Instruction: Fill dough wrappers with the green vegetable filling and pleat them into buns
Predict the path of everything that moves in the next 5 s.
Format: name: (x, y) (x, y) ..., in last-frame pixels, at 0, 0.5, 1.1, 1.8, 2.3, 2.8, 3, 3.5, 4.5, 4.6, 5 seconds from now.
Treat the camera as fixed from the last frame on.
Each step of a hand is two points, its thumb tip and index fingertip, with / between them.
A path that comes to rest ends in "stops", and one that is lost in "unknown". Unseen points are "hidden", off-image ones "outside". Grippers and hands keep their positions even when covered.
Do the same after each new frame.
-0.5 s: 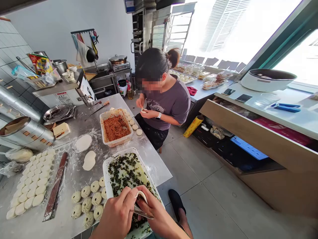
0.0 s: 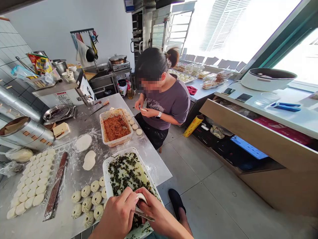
flat metal filling spatula: (144, 214) (142, 211) (142, 215) (143, 219) (143, 216) (143, 217) (141, 216) (139, 218) (137, 229) (133, 231) (133, 230)
left hand: (134, 202)/(138, 201) (132, 200)/(139, 193) (134, 203)/(139, 197) (134, 205)/(140, 199) (134, 205)/(140, 196) (131, 204)/(138, 195) (130, 204)/(137, 197) (127, 204)/(137, 192) (126, 210)/(136, 202) stops
right hand: (139, 199)/(135, 201) (138, 193)/(133, 194) (136, 205)/(132, 195) (142, 181)/(135, 195) (141, 181)/(132, 198) (141, 179)/(134, 196) (140, 180)/(132, 194) (139, 179)/(131, 194) (135, 181)/(129, 195) (136, 181)/(131, 196) (137, 180)/(130, 199)

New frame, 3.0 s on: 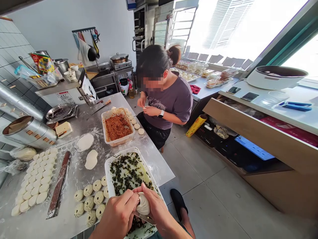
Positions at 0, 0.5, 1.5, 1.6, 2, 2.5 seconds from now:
flat metal filling spatula: (145, 218) (143, 219) (141, 231) (137, 233) (137, 233) (132, 233)
left hand: (133, 205)/(140, 198) (131, 205)/(140, 193) (130, 211)/(139, 203) (129, 212)/(139, 204) (130, 214)/(139, 202) (126, 212)/(136, 207)
right hand: (144, 181)/(135, 195) (142, 180)/(135, 195) (139, 182)/(132, 196) (139, 182)/(134, 197) (140, 181)/(133, 200) (138, 183)/(131, 199)

